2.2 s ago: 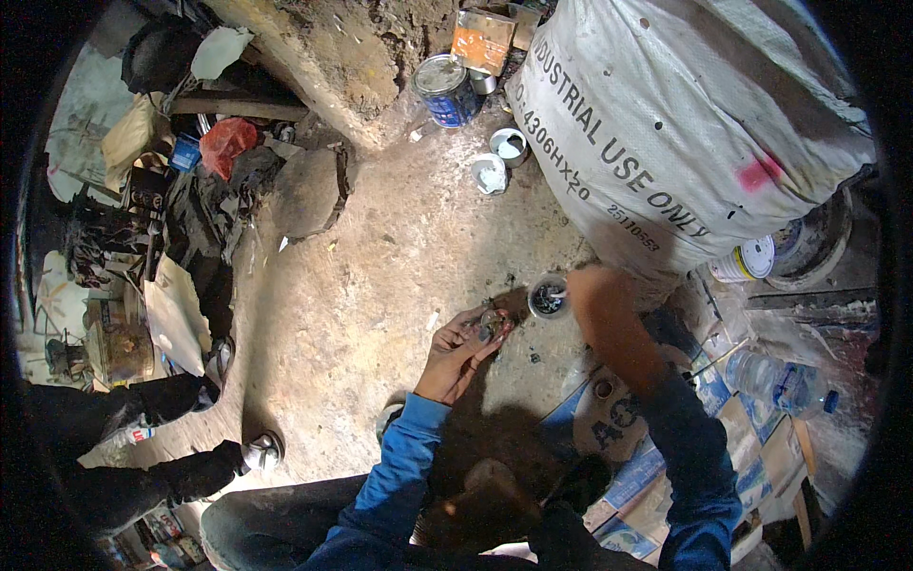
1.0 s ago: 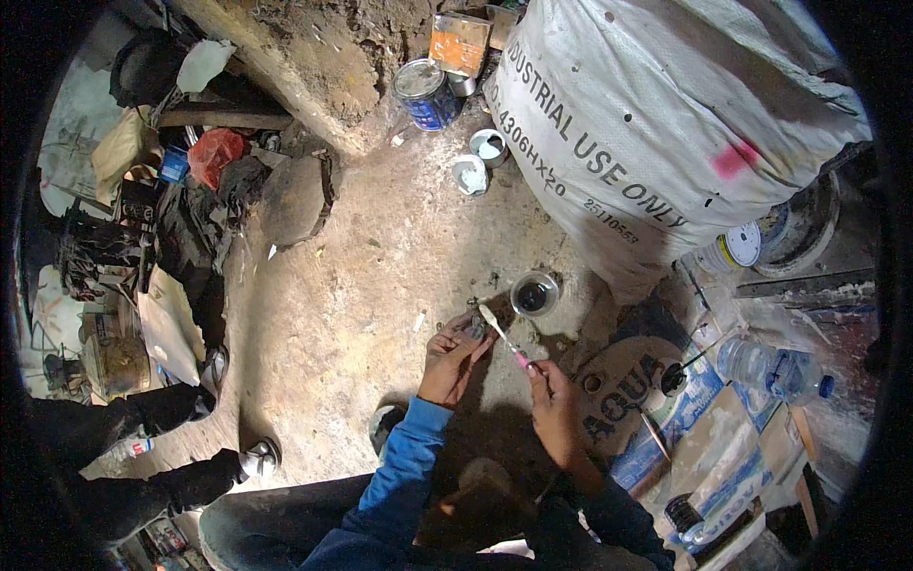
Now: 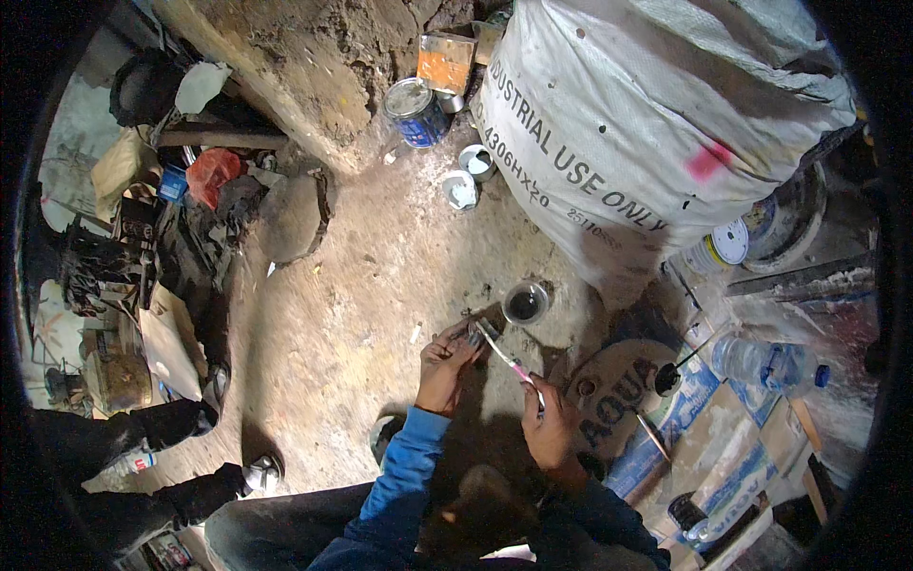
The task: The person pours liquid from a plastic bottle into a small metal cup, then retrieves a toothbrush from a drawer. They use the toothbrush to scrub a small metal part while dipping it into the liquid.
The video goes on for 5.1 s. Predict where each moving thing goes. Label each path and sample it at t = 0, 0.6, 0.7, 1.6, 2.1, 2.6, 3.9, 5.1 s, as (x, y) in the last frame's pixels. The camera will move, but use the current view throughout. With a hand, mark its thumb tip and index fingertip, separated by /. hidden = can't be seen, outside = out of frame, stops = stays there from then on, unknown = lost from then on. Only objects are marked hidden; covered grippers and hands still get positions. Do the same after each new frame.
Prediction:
small metal part: (475, 334) (464, 323) (464, 324) (482, 312) (490, 307) (499, 320) (498, 332) (507, 335)
pink and white toothbrush: (514, 365) (548, 428) stops
wooden-handled paintbrush: (653, 437) (653, 437) (653, 437) (611, 314) (545, 291) (593, 312) (566, 398) (565, 405)
left hand: (473, 342)/(471, 321) (457, 333)/(460, 312) (455, 333)/(459, 312) (475, 317)/(481, 296) (487, 310)/(492, 294) (492, 326)/(502, 305) (504, 349)/(497, 316) (508, 351)/(498, 318)
right hand: (528, 388)/(534, 380) (599, 452)/(609, 435) (617, 449)/(629, 436) (584, 325)/(582, 322) (531, 299)/(534, 295) (597, 299)/(593, 305) (538, 389)/(545, 367) (538, 392)/(548, 364)

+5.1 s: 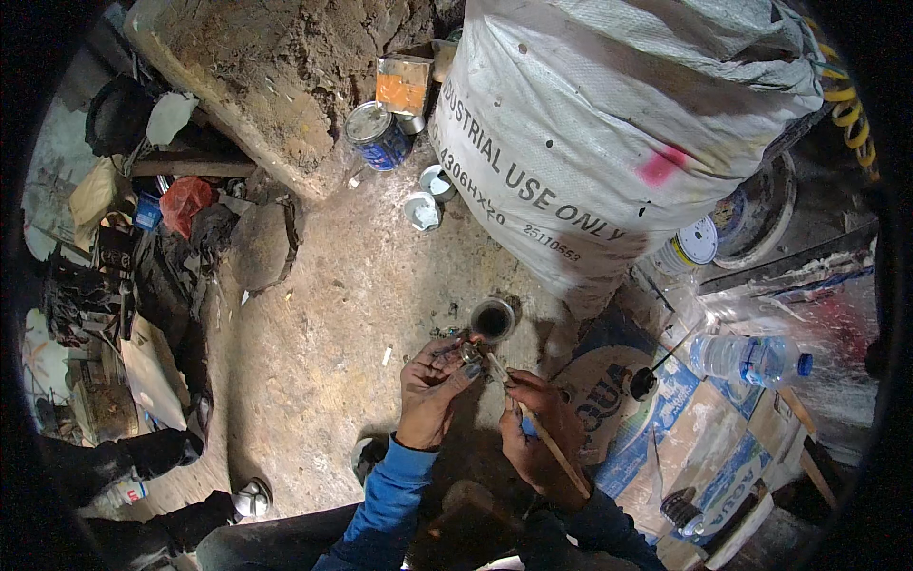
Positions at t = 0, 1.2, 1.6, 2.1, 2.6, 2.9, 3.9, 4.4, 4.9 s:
small metal part: (471, 354) (450, 343) (443, 342) (467, 352) (469, 353) (470, 354) (460, 351) (463, 352) (469, 353)
wooden-handled paintbrush: (532, 420) (528, 314) (505, 309) (567, 371) (566, 386) (565, 389) (561, 386) (514, 385) (515, 383)
left hand: (472, 369)/(461, 337) (449, 349)/(447, 326) (442, 349)/(441, 326) (469, 367)/(460, 335) (470, 368)/(465, 337) (472, 370)/(465, 339) (455, 364)/(456, 333) (465, 364)/(455, 337) (470, 370)/(457, 340)
right hand: (504, 408)/(511, 381) (509, 320)/(524, 316) (502, 309)/(505, 305) (552, 369)/(565, 359) (551, 379)/(558, 372) (550, 385)/(560, 376) (556, 390)/(541, 384) (523, 404)/(517, 372) (527, 408)/(520, 375)

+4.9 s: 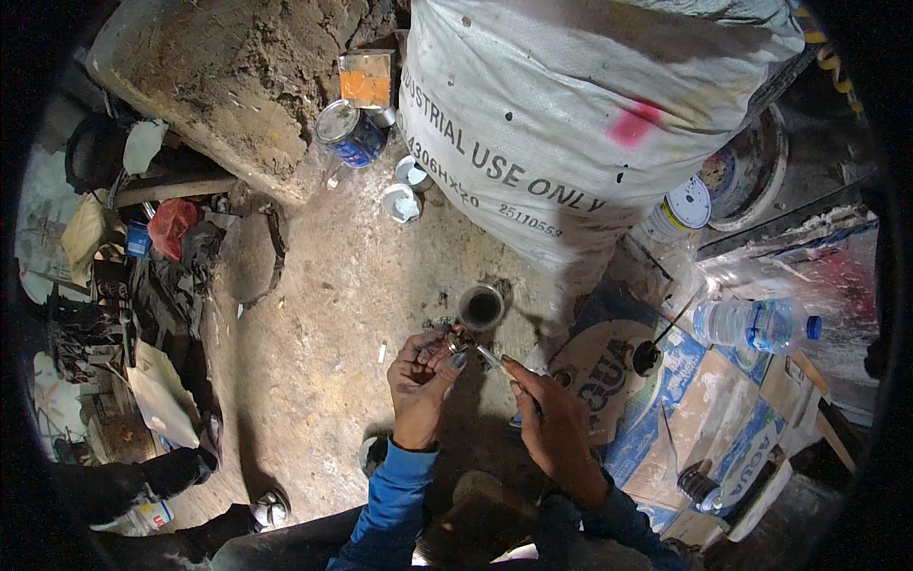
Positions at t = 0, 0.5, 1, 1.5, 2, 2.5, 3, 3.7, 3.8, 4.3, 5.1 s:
small metal part: (456, 344) (456, 344) (447, 347) (426, 330) (445, 326) (449, 325) (448, 331) stops
wooden-handled paintbrush: (506, 371) (505, 370) (491, 305) (493, 306) (509, 334) (515, 337) (504, 346) (499, 356) (500, 355) (506, 354) (496, 303)
left hand: (459, 361)/(442, 332) (460, 362)/(444, 330) (444, 358)/(445, 332) (425, 340)/(427, 317) (440, 333)/(441, 310) (448, 337)/(444, 309) (446, 341)/(438, 319) (449, 339)/(444, 310) (448, 340)/(445, 310) (441, 339)/(446, 312) (438, 341)/(442, 317)
right hand: (522, 395)/(511, 362) (520, 397)/(511, 368) (506, 315)/(506, 307) (508, 306)/(511, 298) (523, 344)/(525, 335) (523, 348)/(528, 341) (511, 354)/(514, 347) (509, 372)/(513, 358) (508, 372)/(513, 358) (513, 364)/(519, 356) (509, 312)/(507, 300)

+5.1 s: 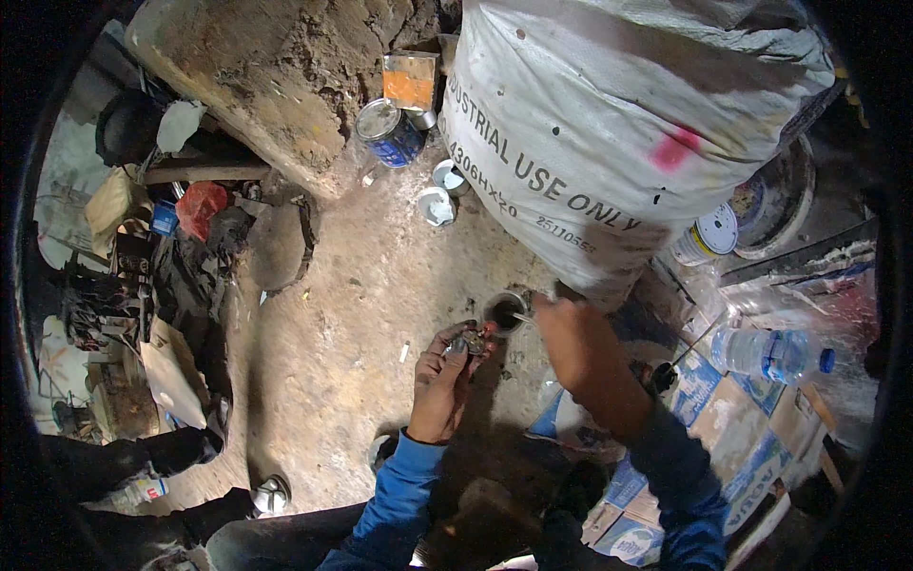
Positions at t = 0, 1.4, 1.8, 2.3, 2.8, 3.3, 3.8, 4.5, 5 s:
small metal part: (474, 341) (482, 341) (481, 342) (478, 343) (475, 344) (475, 342) (474, 339) (439, 335) (457, 333)
wooden-handled paintbrush: (525, 313) (559, 337) (561, 338) (562, 339) (558, 351) (554, 353) (551, 350) (535, 349) (524, 348)
left hand: (466, 345)/(472, 322) (484, 351)/(485, 323) (483, 353)/(484, 325) (477, 353)/(480, 322) (475, 357)/(472, 325) (471, 353)/(472, 324) (470, 351)/(469, 320) (428, 348)/(433, 316) (451, 341)/(457, 317)
right hand: (537, 323)/(536, 311) (604, 353)/(583, 337) (608, 356)/(588, 341) (608, 359)/(588, 336) (602, 378)/(578, 343) (598, 379)/(575, 348) (592, 377)/(576, 346) (500, 318)/(501, 317) (555, 362)/(549, 352)

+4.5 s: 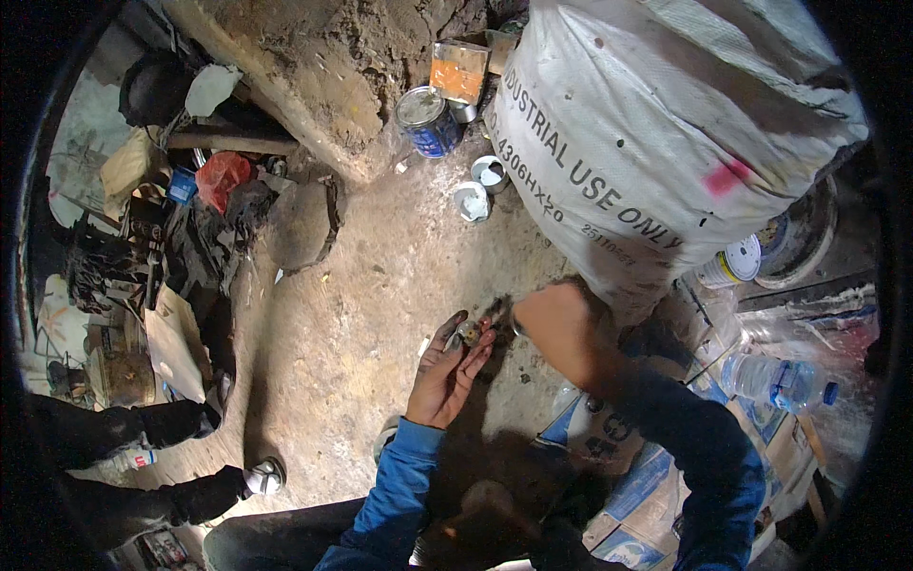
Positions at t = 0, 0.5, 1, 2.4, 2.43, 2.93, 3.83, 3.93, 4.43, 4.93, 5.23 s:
small metal part: (469, 333) (489, 332) (501, 336) (500, 336) (500, 336) (504, 339) (536, 362) stops
wooden-handled paintbrush: (568, 355) (557, 353) (565, 360) (566, 372) (563, 372) (574, 372) (555, 349) (555, 350) (543, 360) (626, 331) (569, 402)
left hand: (459, 344)/(464, 312) (483, 339)/(489, 316) (495, 348)/(501, 319) (495, 351)/(502, 321) (495, 350)/(501, 321) (499, 350)/(500, 320) (529, 369)/(527, 346) (532, 370)/(529, 347) (534, 371)/(530, 350) (516, 370)/(528, 348) (516, 356)/(530, 359)
right hand: (531, 321)/(532, 320) (586, 370)/(581, 359) (590, 381)/(587, 370) (582, 392)/(588, 390) (580, 393)/(587, 391) (592, 395)/(597, 389) (562, 365)/(568, 354) (563, 367)/(568, 355) (555, 369)/(558, 353) (558, 376)/(565, 357) (559, 387)/(556, 370)

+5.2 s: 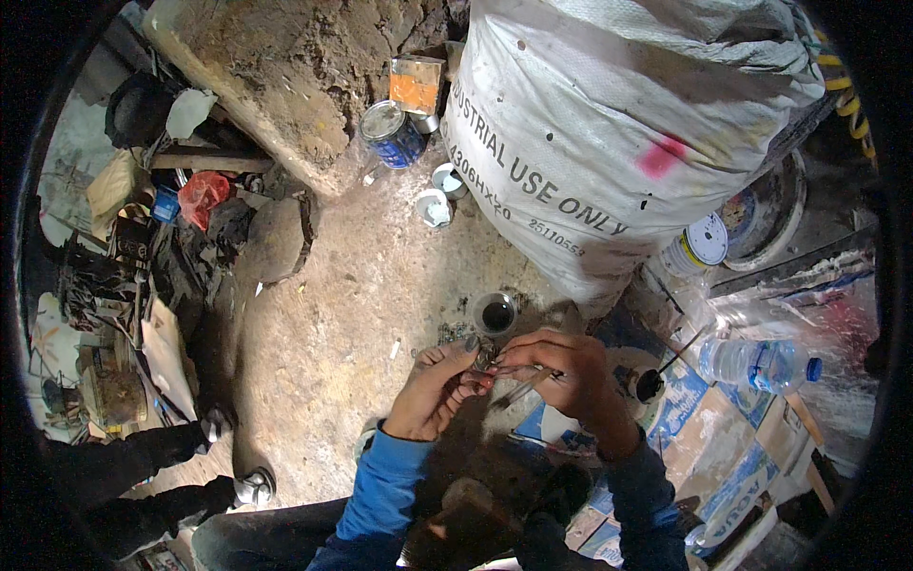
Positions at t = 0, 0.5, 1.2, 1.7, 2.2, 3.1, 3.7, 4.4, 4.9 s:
small metal part: (485, 355) (487, 365) (453, 345) (450, 343) (455, 345) (428, 328) (449, 324) stops
wooden-handled paintbrush: (522, 390) (502, 446) (540, 349) (536, 345) (536, 348) (531, 340) (529, 335) (525, 332) (503, 354)
left hand: (468, 347)/(483, 350) (471, 364)/(486, 358) (442, 358)/(452, 328) (441, 355)/(449, 333) (441, 355)/(450, 335) (420, 340)/(423, 306) (445, 341)/(441, 309) (444, 338)/(438, 307) (446, 348)/(429, 320)
right hand: (513, 376)/(506, 359) (520, 393)/(505, 377) (564, 363)/(566, 346) (574, 358)/(565, 344) (568, 365)/(568, 354) (503, 317)/(500, 315) (571, 344)/(563, 334) (572, 353)/(564, 340) (532, 376)/(532, 365)

